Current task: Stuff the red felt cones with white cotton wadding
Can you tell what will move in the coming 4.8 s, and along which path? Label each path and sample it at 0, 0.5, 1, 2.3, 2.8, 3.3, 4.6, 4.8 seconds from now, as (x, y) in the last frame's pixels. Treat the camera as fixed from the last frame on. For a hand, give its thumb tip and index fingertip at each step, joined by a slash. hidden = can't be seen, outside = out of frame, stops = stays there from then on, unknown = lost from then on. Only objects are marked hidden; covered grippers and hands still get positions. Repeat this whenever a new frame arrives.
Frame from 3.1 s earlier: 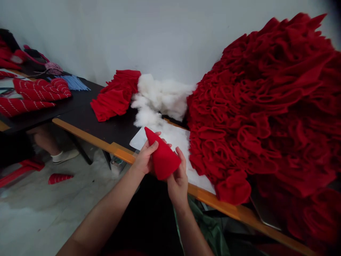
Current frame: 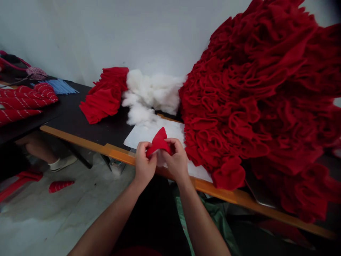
red felt cone: (159, 143) (162, 146) (164, 141) (152, 145) (156, 145) (154, 144) (153, 150) (153, 150)
left hand: (152, 152)/(151, 149) (153, 153)/(153, 145) (157, 151)/(156, 149) (142, 136)/(149, 132) (159, 148)/(148, 129) (155, 146)/(151, 129) (148, 145)/(150, 130) (147, 143)/(152, 134)
right hand: (165, 150)/(165, 142) (168, 150)/(169, 142) (170, 149)/(172, 143) (158, 158)/(152, 148) (163, 151)/(164, 145) (159, 149)/(157, 140) (150, 159)/(168, 135) (150, 158)/(166, 134)

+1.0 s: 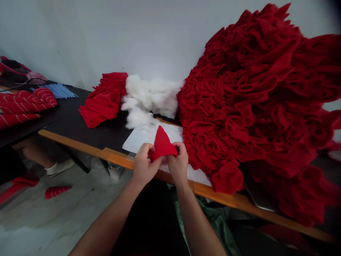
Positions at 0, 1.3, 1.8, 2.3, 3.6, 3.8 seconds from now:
red felt cone: (163, 145) (150, 149) (154, 149) (153, 148) (152, 154) (152, 154)
left hand: (156, 155)/(155, 153) (141, 139)/(148, 136) (158, 152)/(147, 133) (154, 150)/(149, 133) (146, 149)/(149, 134) (146, 147)/(151, 138)
right hand: (169, 153)/(171, 147) (157, 162)/(151, 152) (161, 155)/(162, 149) (158, 153)/(155, 144) (149, 163)/(166, 138) (149, 162)/(164, 138)

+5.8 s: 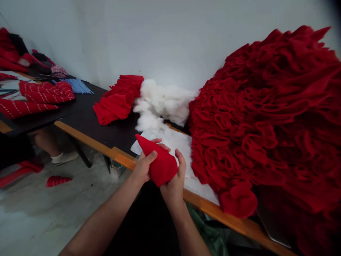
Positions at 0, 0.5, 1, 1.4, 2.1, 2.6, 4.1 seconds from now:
red felt cone: (159, 161) (159, 163) (159, 160) (159, 158) (155, 155) (154, 152) (162, 154)
left hand: (156, 151)/(158, 140) (161, 158)/(164, 142) (160, 154)/(160, 145) (159, 160)/(156, 140) (149, 147)/(152, 138) (143, 140)/(153, 140) (158, 145)/(164, 145)
right hand: (157, 171)/(170, 153) (162, 160)/(165, 148) (154, 171)/(164, 148) (159, 163)/(165, 148) (167, 164)/(163, 151) (163, 165)/(157, 158) (175, 160)/(178, 153)

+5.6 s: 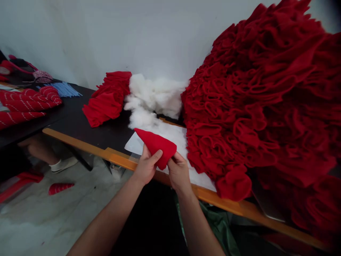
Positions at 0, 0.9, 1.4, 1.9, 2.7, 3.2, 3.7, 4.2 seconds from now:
red felt cone: (158, 147) (147, 146) (119, 134) (142, 128) (154, 126) (156, 134) (154, 138) (161, 139)
left hand: (161, 149)/(154, 136) (135, 135)/(146, 134) (105, 127)/(114, 122) (133, 118)/(139, 117) (148, 119)/(155, 116) (150, 127)/(158, 125) (146, 128)/(156, 129) (157, 136)/(159, 132)
right hand: (165, 154)/(163, 147) (166, 154)/(159, 149) (151, 133)/(147, 127) (154, 128)/(150, 128) (160, 123)/(157, 122) (163, 130)/(158, 131) (162, 144)/(160, 132) (172, 151)/(181, 137)

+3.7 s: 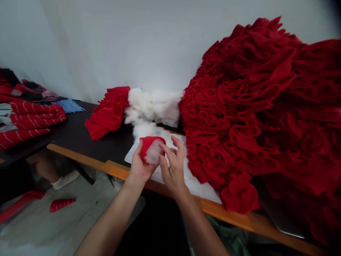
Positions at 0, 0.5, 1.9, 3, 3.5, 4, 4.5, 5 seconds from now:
red felt cone: (152, 149) (159, 150) (156, 177) outside hidden hidden hidden hidden
red felt cone: hidden hidden hidden hidden hidden hidden (109, 117) (140, 148)
white cotton wad: (146, 130) (146, 130) (146, 130) (146, 130) (146, 130) (146, 130) (149, 132) (159, 137)
left hand: (144, 140)/(153, 140) (154, 148)/(157, 143) (147, 167)/(157, 157) outside outside/(176, 248) (110, 142)/(109, 141) (108, 109)/(108, 107) (138, 157)/(139, 150)
right hand: (159, 155)/(157, 143) (169, 162)/(178, 147) (182, 183)/(182, 176) outside unknown

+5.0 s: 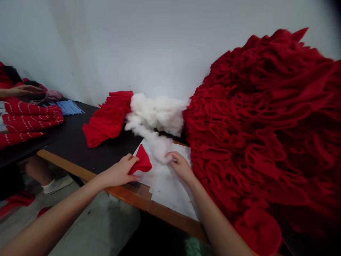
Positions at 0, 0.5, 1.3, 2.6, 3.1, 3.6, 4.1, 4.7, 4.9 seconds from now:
red felt cone: (141, 161) (141, 153) (142, 165) (142, 165) (144, 177) (164, 197) (167, 213) (149, 226) (154, 223)
white cotton wad: (161, 149) (159, 147) (153, 149) stops
left hand: (138, 172)/(140, 163) (161, 156)/(163, 149) (176, 154)/(175, 146) (159, 187)/(156, 172) (144, 174)/(148, 174) (165, 220)/(170, 225) (145, 187)/(151, 180) (145, 185)/(146, 175) (155, 193)/(147, 174)
right hand: (171, 161)/(166, 156) (164, 145)/(160, 141) (184, 159)/(185, 149) (169, 184)/(164, 180) (148, 174)/(147, 175) (159, 174)/(159, 171) (164, 183)/(167, 182) (153, 193)/(152, 190) (156, 189)/(158, 191)

